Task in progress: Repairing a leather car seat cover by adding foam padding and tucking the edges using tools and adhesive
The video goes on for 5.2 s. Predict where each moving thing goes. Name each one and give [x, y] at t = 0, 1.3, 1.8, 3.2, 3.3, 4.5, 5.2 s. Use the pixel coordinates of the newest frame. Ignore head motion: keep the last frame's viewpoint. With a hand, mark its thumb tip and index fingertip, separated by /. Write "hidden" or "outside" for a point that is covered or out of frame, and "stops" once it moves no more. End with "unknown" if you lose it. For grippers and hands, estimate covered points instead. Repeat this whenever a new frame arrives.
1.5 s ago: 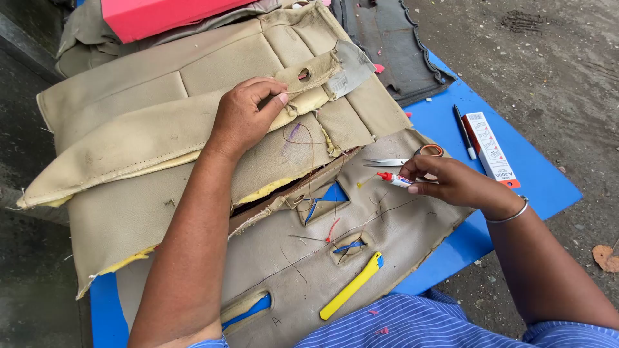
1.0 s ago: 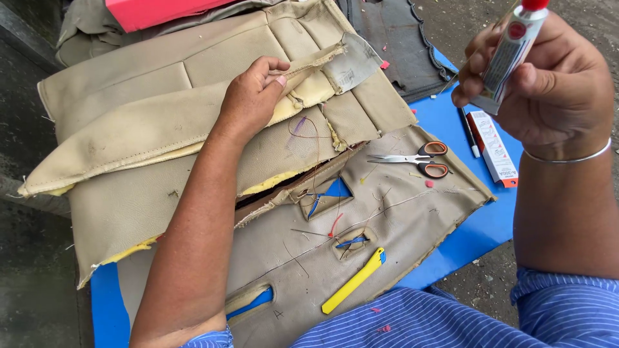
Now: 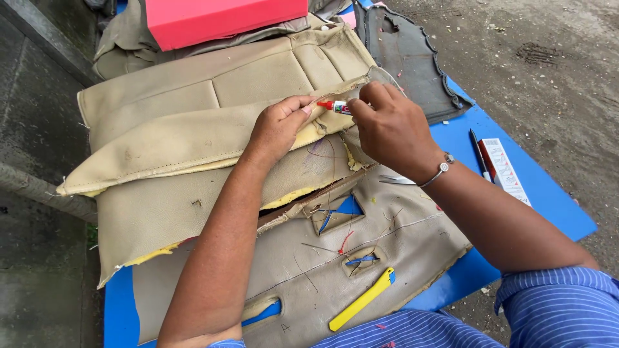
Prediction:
glue tube with red nozzle: [341, 107] [515, 60] [334, 100] [316, 68] [316, 68] [413, 224] [409, 229]
beige leather seat cover: [227, 135] [220, 135] [225, 138] [209, 136] stops
left hand: [306, 110]/[317, 101] [305, 109]/[315, 97] [297, 113]/[315, 101] [287, 103]/[297, 93] [287, 103]/[297, 93] [281, 96]/[288, 87] [282, 95]/[288, 86]
right hand: [356, 114]/[355, 107] [481, 92]/[487, 58] [353, 96]/[344, 96] [333, 62]/[319, 61] [333, 62]/[319, 61] [426, 217]/[415, 217] [404, 209]/[370, 203]

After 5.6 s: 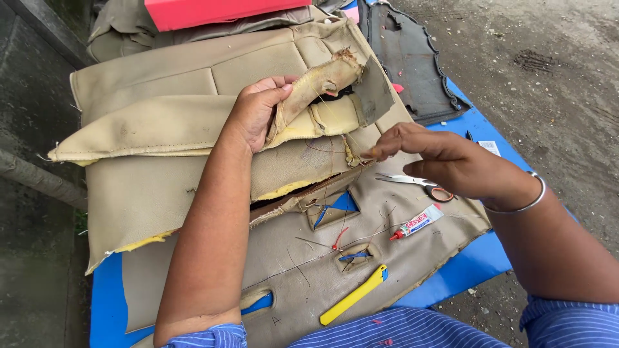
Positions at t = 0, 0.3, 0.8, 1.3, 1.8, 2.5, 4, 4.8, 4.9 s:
right hand: [405, 171]/[371, 157] [344, 110]/[311, 83] [327, 133]/[308, 132] [395, 89]/[365, 76] [385, 178]/[371, 150] [338, 92]/[310, 78] [380, 92]/[341, 54] [343, 131]/[316, 123] [353, 106]/[331, 98]

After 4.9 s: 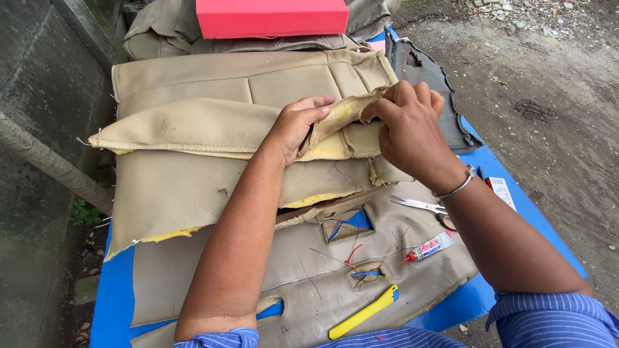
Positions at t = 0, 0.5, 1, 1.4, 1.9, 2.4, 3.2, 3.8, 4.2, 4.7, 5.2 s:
beige leather seat cover: [247, 129] [248, 127] [252, 127] [253, 127] [265, 124] [265, 121] [269, 124] [270, 121] [267, 121] [246, 124] [239, 126]
left hand: [326, 112]/[330, 100] [325, 112]/[331, 99] [330, 110]/[342, 101] [360, 101]/[374, 89] [362, 97]/[370, 89] [360, 96]/[362, 88] [370, 101]/[373, 105] [353, 92]/[363, 88] [329, 138]/[332, 129] [315, 119]/[318, 119] [310, 120]/[314, 126]
right hand: [387, 126]/[367, 117] [402, 123]/[385, 101] [398, 117]/[384, 102] [396, 115]/[381, 103] [386, 135]/[366, 101] [411, 121]/[394, 98] [393, 128]/[378, 107] [400, 124]/[388, 99] [395, 127]/[382, 99] [335, 143]/[332, 111] [330, 162]/[323, 138]

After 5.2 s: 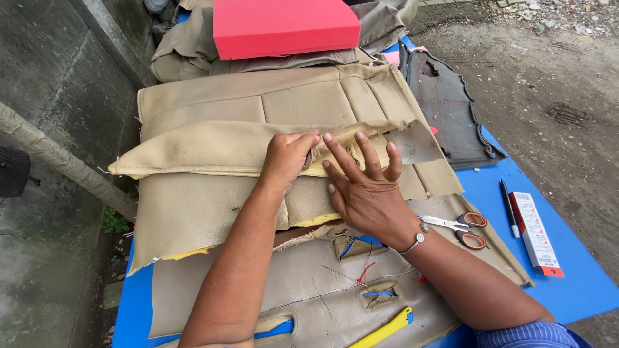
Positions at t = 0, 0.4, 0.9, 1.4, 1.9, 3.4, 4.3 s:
beige leather seat cover: [247, 148] [248, 147] [258, 147] [260, 150] [263, 150] [274, 150] [275, 148]
left hand: [317, 139]/[321, 146] [321, 145]/[326, 145] [332, 170]/[341, 157] [338, 163]/[347, 154] [346, 170]/[352, 153] [363, 171]/[370, 164] [354, 172]/[359, 156]
right hand: [334, 183]/[327, 158] [387, 148]/[372, 114] [392, 162]/[378, 151] [394, 163]/[382, 147] [394, 137]/[399, 151] [409, 155]/[391, 156] [414, 155]/[404, 158]

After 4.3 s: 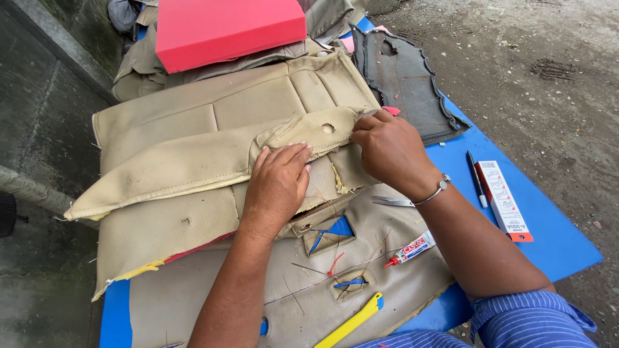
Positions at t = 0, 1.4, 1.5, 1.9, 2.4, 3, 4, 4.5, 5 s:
glue tube with red nozzle: [413, 249] [413, 249] [413, 249] [413, 249] [413, 249] [413, 249] [377, 203] [373, 205] [367, 207]
beige leather seat cover: [218, 158] [209, 161] [209, 162] [207, 160] [211, 158] [202, 161] stops
yellow utility knife: [351, 323] [351, 323] [346, 322] [365, 318] [368, 320] [404, 204] hidden hidden hidden
small red cap with thin tail: [334, 266] [334, 266] [334, 266] [334, 266] [334, 266] [334, 266] [323, 194] [324, 197] [320, 201]
left hand: [307, 168]/[311, 151] [292, 175]/[295, 158] [292, 177]/[295, 159] [292, 175]/[295, 158] [293, 175]/[296, 157] [340, 231]/[334, 226] [335, 197]/[334, 186] stops
right hand: [364, 141]/[357, 146] [351, 326]/[322, 322] [367, 307]/[351, 304] [382, 285]/[361, 261] [380, 326]/[383, 313] [417, 231]/[420, 213] [368, 213]/[368, 194] [364, 210]/[363, 192] [362, 212]/[359, 193]

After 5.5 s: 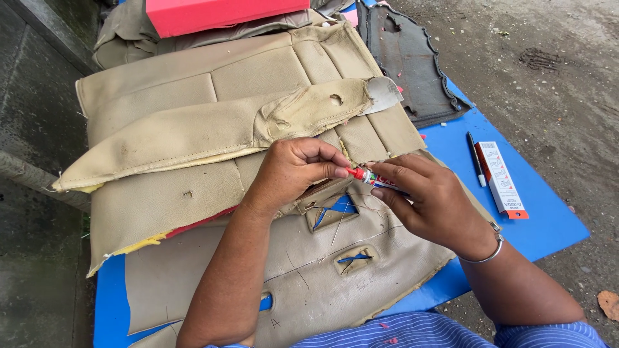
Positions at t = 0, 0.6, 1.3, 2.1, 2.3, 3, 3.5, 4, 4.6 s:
glue tube with red nozzle: [383, 182] [401, 196] [405, 207] [408, 204] [409, 204] [410, 187] [410, 187] [410, 187] hidden
small red cap with thin tail: [349, 171] [373, 195] [373, 188] [373, 188] [373, 188] [373, 188] hidden hidden hidden
left hand: [348, 174]/[346, 162] [286, 140]/[282, 118] [285, 150]/[282, 130] [285, 148]/[282, 129] [285, 149]/[282, 129] [316, 146]/[314, 122] [318, 145]/[317, 131] [289, 146]/[288, 129] [268, 146]/[267, 130]
right hand: [375, 188]/[368, 170] [410, 195]/[397, 181] [335, 236]/[328, 233] [370, 208]/[361, 200] [404, 187]/[403, 183] [364, 120]/[362, 113] [351, 127]/[336, 128] [343, 126]/[330, 117] [324, 125]/[322, 121]

